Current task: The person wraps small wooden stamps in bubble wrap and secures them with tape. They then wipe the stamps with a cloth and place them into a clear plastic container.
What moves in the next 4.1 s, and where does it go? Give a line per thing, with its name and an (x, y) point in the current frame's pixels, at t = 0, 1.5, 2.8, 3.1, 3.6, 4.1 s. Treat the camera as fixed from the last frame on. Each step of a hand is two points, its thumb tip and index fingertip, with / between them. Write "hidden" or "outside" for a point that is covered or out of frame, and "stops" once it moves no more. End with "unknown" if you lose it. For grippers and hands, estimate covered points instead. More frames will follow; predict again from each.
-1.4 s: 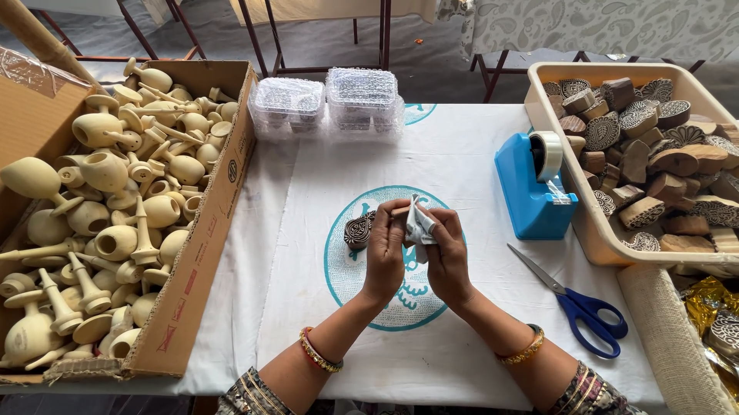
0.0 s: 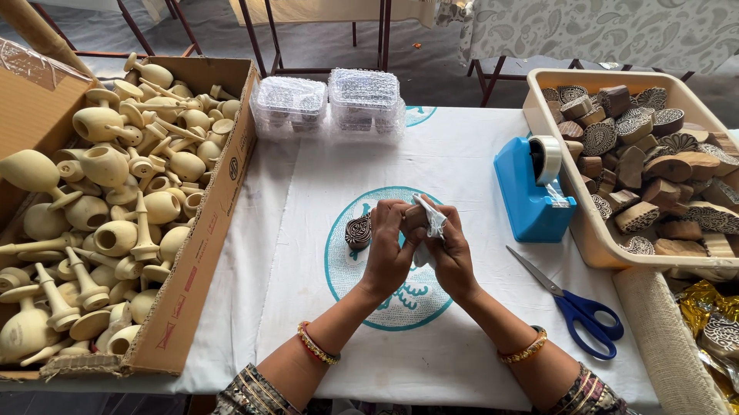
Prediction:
light paisley wooden stamp: (415, 221) (413, 224) (394, 218) (403, 223) (413, 225) (418, 220)
left hand: (424, 228)/(415, 213) (424, 234)/(415, 200) (410, 221)/(382, 222) (402, 216)/(394, 197) (421, 227)/(422, 206) (421, 226)/(411, 205)
right hand: (429, 230)/(420, 207) (437, 225)/(430, 211) (430, 230)/(430, 212) (426, 231)/(427, 219) (430, 230)/(428, 223) (444, 221)/(439, 212)

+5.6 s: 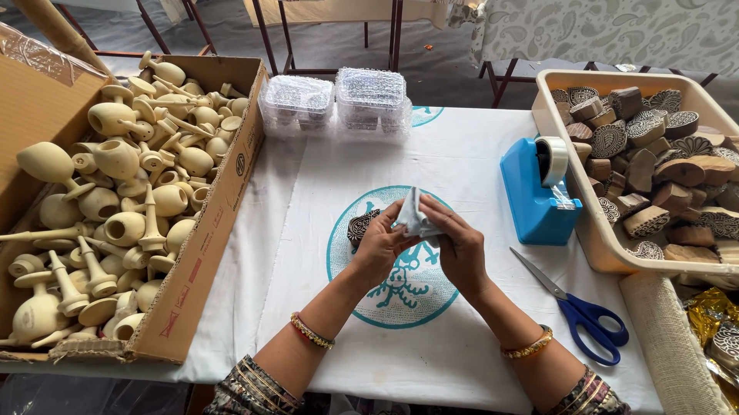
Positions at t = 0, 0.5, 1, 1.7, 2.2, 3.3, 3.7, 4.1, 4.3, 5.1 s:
light paisley wooden stamp: (412, 228) (412, 226) (413, 223) (414, 226) (397, 211) (403, 235) (386, 209) (412, 220) (403, 200) (411, 219)
small pale blue-grey cloth: (416, 216) (409, 218) (432, 217) (430, 214) (419, 227) (412, 225) (406, 229) (428, 216) (410, 223) (434, 219)
left hand: (411, 221)/(413, 197) (414, 232)/(414, 202) (420, 235)/(420, 207) (424, 230)/(419, 195) (400, 212)/(398, 189) (418, 235)/(411, 190) (380, 202)/(380, 180) (428, 232)/(418, 208) (410, 218)/(404, 189) (419, 226)/(410, 195)
right hand: (431, 226)/(418, 209) (429, 228)/(413, 215) (440, 222)/(430, 206) (435, 228)/(430, 207) (422, 236)/(413, 229) (426, 232)/(412, 212) (413, 243)/(407, 227) (437, 224)/(427, 201) (429, 230)/(417, 213) (441, 227)/(435, 205)

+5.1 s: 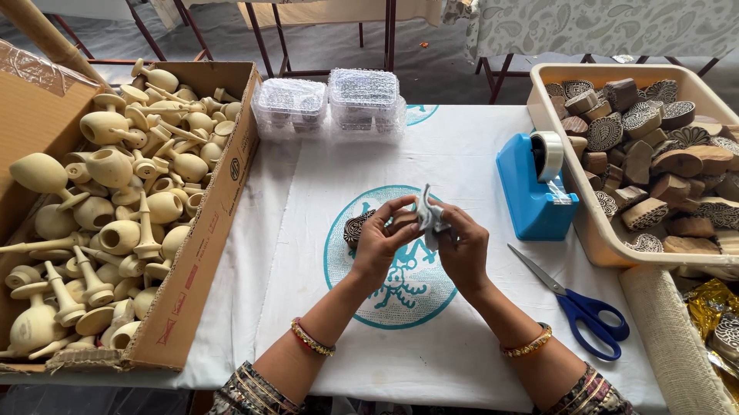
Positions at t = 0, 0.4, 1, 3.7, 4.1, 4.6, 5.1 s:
light paisley wooden stamp: (408, 218) (379, 194) hidden (400, 247) hidden hidden hidden
small pale blue-grey cloth: (430, 217) (387, 264) (443, 209) (433, 227) (533, 184) (510, 183) (491, 187)
clear hinged plastic container: hidden hidden hidden outside (452, 201) (456, 225) (447, 220)
left hand: (414, 225)/(405, 194) (385, 202)/(370, 170) (412, 250)/(409, 226) outside (439, 264)/(414, 251) (428, 266)/(435, 215) (395, 254)/(400, 206)
right hand: (437, 224)/(430, 203) (399, 258)/(389, 245) (452, 215)/(452, 204) (451, 234)/(440, 216) (516, 194)/(519, 181) (518, 191)/(519, 181) (504, 192)/(501, 182)

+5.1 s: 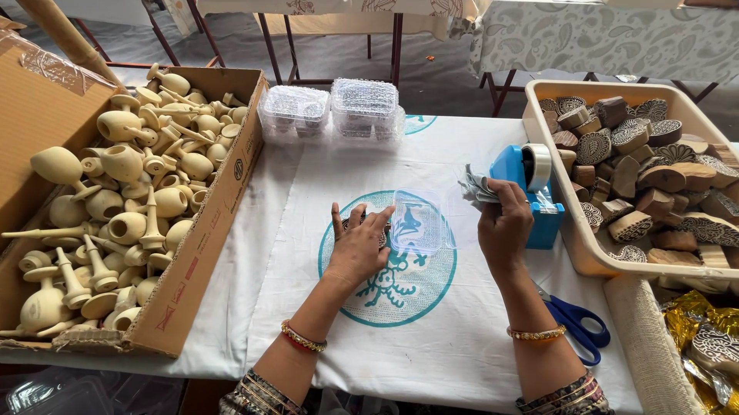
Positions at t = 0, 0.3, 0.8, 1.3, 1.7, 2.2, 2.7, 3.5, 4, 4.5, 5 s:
light paisley wooden stamp: hidden (366, 227) (351, 227) stops
dark leaf-shaped wooden stamp: (350, 225) (336, 221) (326, 224) stops
small pale blue-grey cloth: (477, 188) (474, 187) (477, 187) (469, 190) (433, 204) (417, 209) (429, 228) (445, 219) (420, 225) (426, 235) (405, 275)
clear hinged plastic container: (436, 219) (436, 219) (423, 219) (429, 217) (431, 231) (445, 246) (429, 236) (422, 229) (408, 219) (414, 228) (417, 229)
left hand: (386, 250)/(392, 204) (370, 239)/(368, 208) (398, 247)/(396, 247) (410, 219)/(401, 185) (411, 234)/(388, 188) (420, 248)/(426, 214) (408, 240)/(416, 193) (393, 198)/(410, 190) (387, 197)/(399, 189) (394, 201)/(405, 199) (393, 201)/(402, 198)
right hand: (489, 192)/(486, 182) (486, 193)/(484, 183) (488, 194)/(485, 181) (481, 194)/(480, 185) (455, 210)/(450, 202) (431, 220)/(418, 204) (446, 225)/(442, 220) (455, 218)/(449, 215) (438, 226)/(429, 222) (431, 238)/(423, 240) (427, 278)/(405, 273)

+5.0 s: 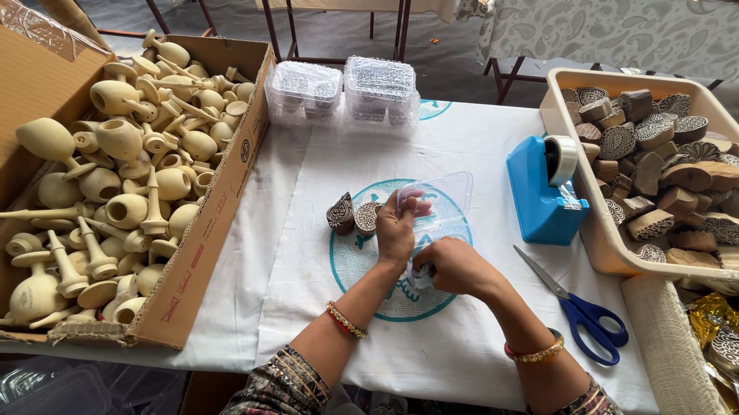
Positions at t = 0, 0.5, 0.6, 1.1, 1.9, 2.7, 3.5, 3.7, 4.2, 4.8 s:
light paisley wooden stamp: (367, 218) (367, 218) (367, 218) (367, 218) (367, 218) (367, 218) (367, 218) (367, 218) (367, 213) (413, 254)
small pale blue-grey cloth: (420, 272) (421, 272) (446, 277) (449, 255) (424, 244) (509, 175) (509, 209) (509, 219) (509, 247) (509, 247)
clear hinged plastic container: (436, 225) (437, 224) (439, 227) (431, 210) (410, 181) (439, 191) (452, 195) (428, 213) (423, 225) (422, 227)
left hand: (412, 194)/(421, 191) (416, 194)/(425, 192) (418, 194)/(427, 192) (409, 191)/(417, 187) (408, 200)/(417, 168) (422, 199)/(444, 178) (404, 189)/(408, 177) (377, 217)/(379, 176) (371, 237)/(371, 198) (414, 283)/(401, 234)
right hand: (443, 276)/(420, 270) (438, 263)/(419, 263) (452, 271)/(435, 272) (456, 260)/(444, 254) (429, 236)/(423, 240) (503, 185)/(494, 177) (469, 197)/(471, 173) (454, 206)/(451, 186) (441, 219)/(465, 178) (439, 219)/(457, 181)

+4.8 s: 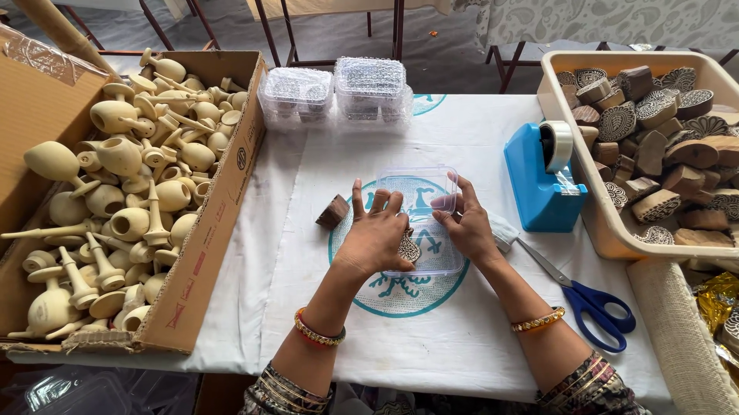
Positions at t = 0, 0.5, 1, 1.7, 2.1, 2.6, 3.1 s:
dark leaf-shaped wooden stamp: (333, 212) (339, 213) (344, 213) (423, 205) (447, 204) (432, 246) (425, 245)
left hand: (411, 277)/(397, 229) (368, 206)/(343, 185) (344, 230)/(338, 204) (413, 205)/(420, 182) (408, 200)/(400, 179) (383, 206)/(368, 178) (371, 198)/(363, 169)
right hand: (435, 212)/(451, 173) (433, 214)/(452, 173) (432, 215)/(458, 170) (421, 226)/(428, 187) (438, 221)/(454, 186) (424, 267)/(444, 242) (423, 245)/(449, 216)

